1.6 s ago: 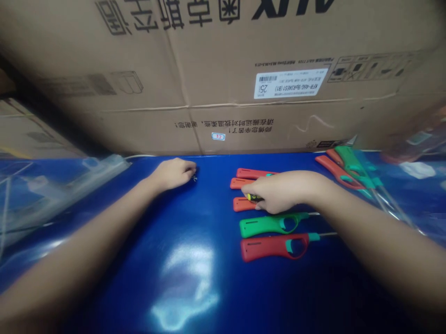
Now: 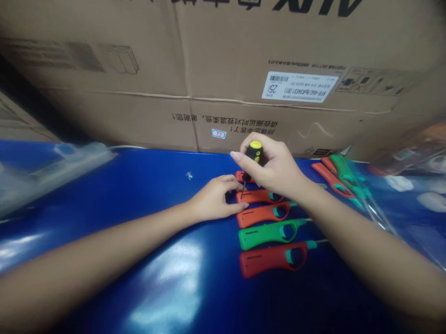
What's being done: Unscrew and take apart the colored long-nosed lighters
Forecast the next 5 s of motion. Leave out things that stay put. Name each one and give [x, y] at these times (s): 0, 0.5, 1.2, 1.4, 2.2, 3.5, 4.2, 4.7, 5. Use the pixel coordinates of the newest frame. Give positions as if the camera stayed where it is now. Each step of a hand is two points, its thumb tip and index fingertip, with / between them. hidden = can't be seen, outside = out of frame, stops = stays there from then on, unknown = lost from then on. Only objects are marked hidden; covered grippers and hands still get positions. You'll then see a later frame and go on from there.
black and yellow screwdriver: [253, 155] [254, 163] [255, 162] [252, 165] [256, 162] [255, 161] [256, 162] [254, 161] [255, 166]
right hand: [233, 156]/[244, 159] [247, 162]/[241, 158] [247, 165]/[243, 158] [251, 165]/[242, 152] [253, 165]/[247, 155] [252, 167]/[240, 139] [248, 164]/[244, 149] [247, 166]/[244, 151] [255, 165]/[249, 161]

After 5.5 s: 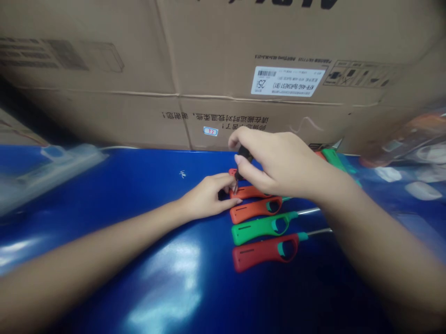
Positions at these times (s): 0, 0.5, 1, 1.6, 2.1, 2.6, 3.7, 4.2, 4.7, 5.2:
black and yellow screwdriver: [242, 158] [245, 161] [246, 159] [245, 158] [247, 158] [245, 159] [252, 186] stops
orange long-nosed lighter: [250, 192] [251, 192] [252, 192] [251, 192] [253, 192] [252, 192] [242, 194] stops
left hand: [239, 200]/[235, 196] [240, 201]/[234, 195] [240, 201]/[234, 195] [240, 200]/[235, 195] [240, 200]/[235, 195] [240, 200]/[234, 195] [234, 194]/[234, 196] [235, 193]/[229, 192] [236, 189]/[227, 190] [233, 195]/[229, 195]
right hand: [238, 158]/[234, 149] [240, 158]/[238, 152] [239, 162]/[238, 153] [241, 162]/[237, 151] [240, 159]/[237, 151] [234, 165]/[234, 152] [249, 200]/[259, 196] stops

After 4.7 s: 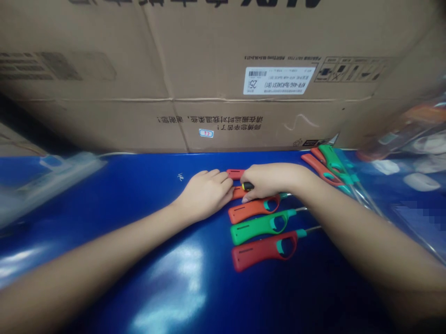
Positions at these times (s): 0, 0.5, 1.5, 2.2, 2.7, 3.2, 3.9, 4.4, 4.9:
black and yellow screwdriver: [247, 186] [248, 186] [247, 186] [247, 184] [254, 133] [251, 135] [247, 141] [233, 158] [229, 166]
red long-nosed lighter: [236, 173] [236, 173] [236, 173] [235, 175] [249, 177] [255, 176] [250, 178] [236, 183] [238, 181]
orange long-nosed lighter: [238, 193] [239, 192] [236, 193] [253, 195] stops
left hand: [233, 189]/[225, 190] [231, 195]/[227, 196] [182, 171]/[172, 179] [229, 183]/[233, 173] [242, 184]/[244, 174] stops
right hand: [244, 200]/[256, 197] [244, 200]/[255, 197] [244, 202]/[256, 197] [240, 199]/[252, 194] [231, 125]/[238, 136] [242, 131]/[238, 117] [235, 138]/[236, 139] [221, 153]/[222, 155] [218, 158]/[218, 161]

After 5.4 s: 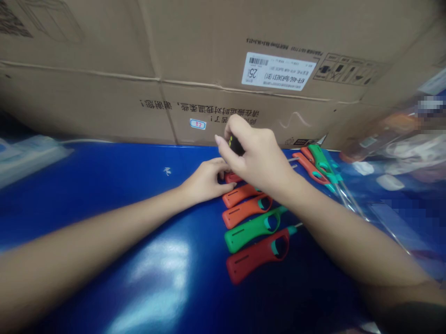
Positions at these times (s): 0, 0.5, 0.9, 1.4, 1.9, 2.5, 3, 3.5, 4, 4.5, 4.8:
black and yellow screwdriver: [235, 146] [239, 142] [246, 140] [248, 143] [245, 144] [245, 144] [240, 141] [241, 143] [240, 139] [242, 142] [242, 142]
red long-nosed lighter: [233, 177] [243, 176] stops
right hand: [219, 142]/[222, 140] [227, 141]/[233, 138] [238, 134]/[233, 132] [238, 138]/[239, 138] [232, 137]/[240, 140] [240, 138]/[237, 135] [236, 144]/[231, 132] [237, 144]/[233, 138] [238, 142]/[232, 127] [235, 140]/[233, 133] [232, 141]/[232, 134]

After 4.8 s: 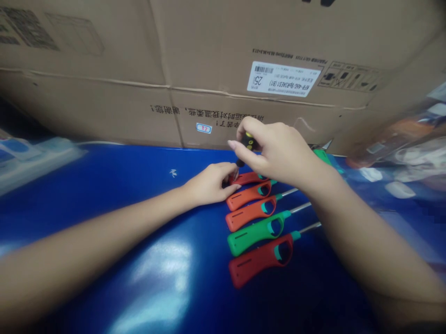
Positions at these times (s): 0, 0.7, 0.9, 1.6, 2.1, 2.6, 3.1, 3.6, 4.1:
black and yellow screwdriver: [247, 147] [245, 144] [244, 147] [249, 145] [246, 144] [246, 144] [248, 144] [250, 143] [249, 172]
red long-nosed lighter: [249, 177] [249, 178] [248, 178] [252, 177] [251, 178] [251, 177] [251, 177] [252, 177] [240, 181]
right hand: [237, 145]/[237, 138] [241, 145]/[236, 138] [244, 145]/[235, 133] [240, 142]/[244, 136] [244, 144]/[242, 134] [245, 144]/[240, 130] [246, 144]/[241, 133] [242, 146]/[239, 137] [242, 185]/[251, 181]

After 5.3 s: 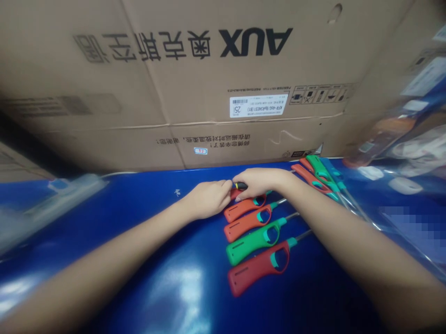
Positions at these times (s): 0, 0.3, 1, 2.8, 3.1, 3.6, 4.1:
red long-nosed lighter: [236, 194] [233, 193] [232, 194] [246, 178] [246, 178] [242, 178] [238, 178]
left hand: [231, 195]/[226, 197] [217, 180]/[214, 184] [172, 188]/[172, 192] [257, 238]/[259, 210] [257, 242]/[258, 206] [259, 242]/[264, 211] [255, 234]/[260, 206]

